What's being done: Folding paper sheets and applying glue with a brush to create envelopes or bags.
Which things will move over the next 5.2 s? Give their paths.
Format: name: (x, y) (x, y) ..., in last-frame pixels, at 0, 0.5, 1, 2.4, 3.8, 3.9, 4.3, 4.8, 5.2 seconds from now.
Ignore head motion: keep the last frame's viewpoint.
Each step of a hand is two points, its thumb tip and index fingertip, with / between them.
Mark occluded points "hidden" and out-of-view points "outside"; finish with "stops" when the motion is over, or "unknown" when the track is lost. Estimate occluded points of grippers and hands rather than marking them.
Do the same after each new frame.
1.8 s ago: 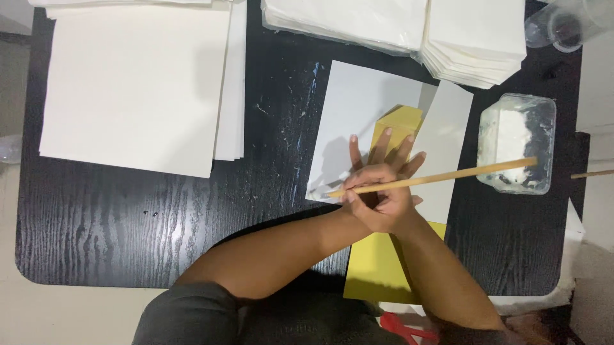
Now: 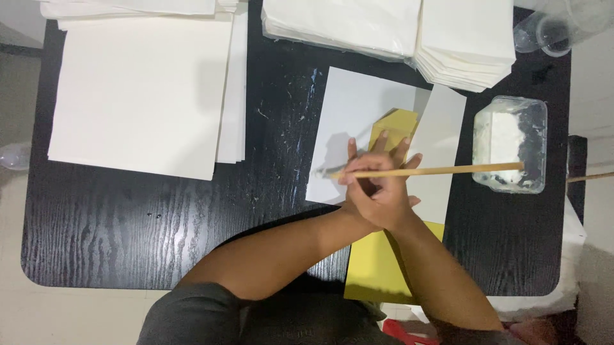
long wooden glue brush: (419, 171) (423, 170) (429, 147) (428, 120) (427, 118) (417, 117) (420, 117) (422, 128) (431, 116)
left hand: (348, 178)/(347, 172) (359, 181)/(352, 164) (396, 190)/(398, 159) (403, 211)/(392, 167) (402, 211)/(393, 164) (404, 210)/(396, 166) (403, 213)/(394, 166) (405, 209)/(393, 166) (402, 211)/(391, 171)
right hand: (341, 194)/(342, 185) (357, 178)/(366, 165) (373, 152)/(385, 144) (361, 133)/(371, 124) (362, 134)/(371, 122) (357, 138)/(366, 126) (360, 134)/(369, 122) (356, 142)/(362, 131) (365, 127)/(374, 117)

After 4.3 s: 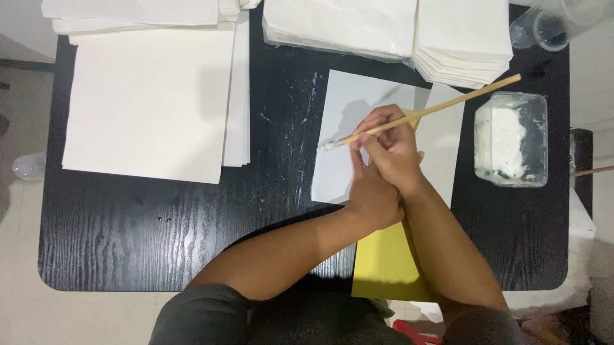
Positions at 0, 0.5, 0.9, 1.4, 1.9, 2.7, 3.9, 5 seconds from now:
long wooden glue brush: (420, 112) (422, 123) (431, 111) (426, 103) (425, 117) (443, 49) (430, 66) (421, 46)
right hand: (362, 132)/(371, 119) (358, 140)/(364, 129) (367, 124)/(375, 115) (367, 117)/(375, 106) (362, 124)/(370, 116) (362, 88)/(374, 80) (361, 85)/(369, 75) (363, 74)/(370, 63)

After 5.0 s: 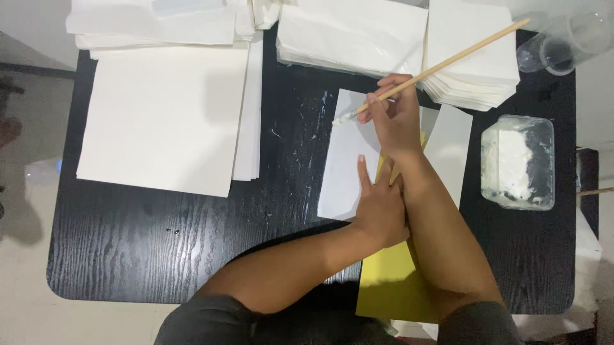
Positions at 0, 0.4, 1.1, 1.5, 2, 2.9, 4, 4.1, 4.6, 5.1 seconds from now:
long wooden glue brush: (431, 71) (446, 88) (435, 91) (436, 94) (431, 103) (434, 121) outside outside outside (596, 171)
left hand: (406, 227)/(411, 176) (404, 226)/(409, 177) (405, 225)/(408, 178) (405, 226)/(409, 177) (403, 225)/(408, 177) (409, 221)/(412, 176) (425, 214)/(426, 173) stops
right hand: (373, 95)/(380, 85) (374, 98)/(383, 89) (370, 115)/(376, 99) (374, 99)/(377, 92) (376, 95)/(380, 89) (379, 100)/(382, 94) (563, 193)/(578, 188) (560, 192)/(576, 186) (553, 185)/(572, 181) (556, 151)/(572, 148)

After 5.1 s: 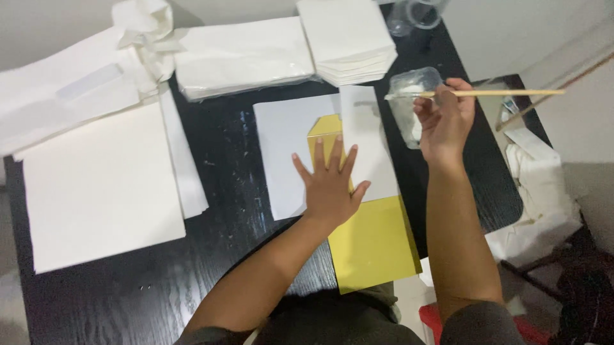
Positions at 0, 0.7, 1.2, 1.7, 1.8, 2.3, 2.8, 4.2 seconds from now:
long wooden glue brush: (474, 93) (320, 63) (326, 64) (325, 67) (331, 67) (330, 69) (330, 72) (569, 137)
left hand: (368, 184)/(354, 148) (348, 196)/(345, 158) (351, 202)/(342, 157) (352, 200)/(343, 156) (353, 199)/(344, 156) (353, 200)/(344, 157) (353, 201)/(344, 158) (367, 180)/(355, 145)
right hand: (440, 89)/(451, 83) (281, 88)/(290, 86) (282, 82)/(290, 78) (280, 83)/(290, 78) (284, 83)/(293, 78) (284, 98)/(291, 94) (283, 102)/(290, 97) (533, 141)/(592, 118)

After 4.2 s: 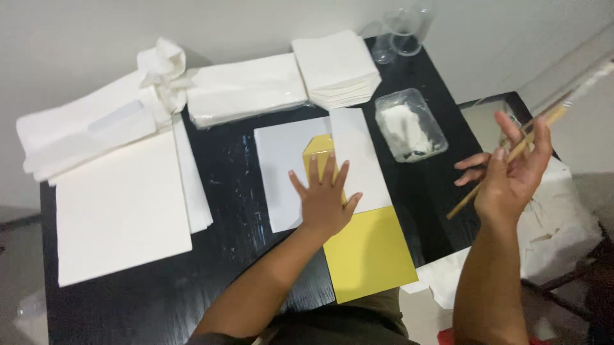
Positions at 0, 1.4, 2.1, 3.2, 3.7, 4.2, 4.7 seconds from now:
long wooden glue brush: (526, 142) (424, 126) stops
white paper sheet: (321, 171) (321, 171) (321, 171) (325, 169) (326, 168) (331, 167) (335, 166)
left hand: (360, 194)/(347, 162) (356, 195)/(347, 164) (302, 140)/(289, 121) (297, 126)/(282, 127) (287, 139)/(267, 125) (319, 210)/(291, 179) (330, 210)/(330, 177)
right hand: (499, 147)/(542, 123) (362, 155)/(358, 134) (349, 161)/(350, 137) stops

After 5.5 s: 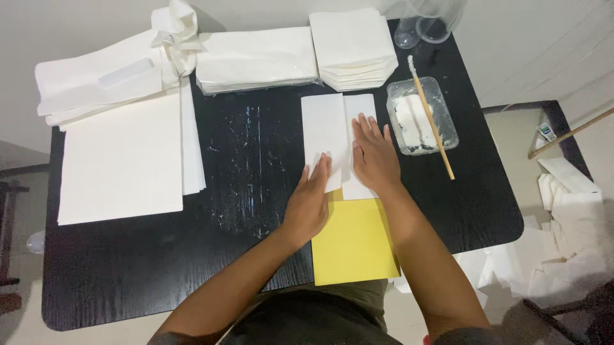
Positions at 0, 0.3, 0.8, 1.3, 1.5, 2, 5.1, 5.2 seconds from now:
white paper sheet: (342, 147) (341, 146) (341, 146) (342, 147) (343, 146) (344, 149) (314, 156) (314, 156)
left hand: (323, 193)/(325, 158) (328, 194)/(339, 164) (360, 214)/(347, 168) (355, 211)/(353, 178) (346, 174)/(351, 148) (353, 126)/(349, 103) (74, 319)/(75, 332) outside/(200, 330)

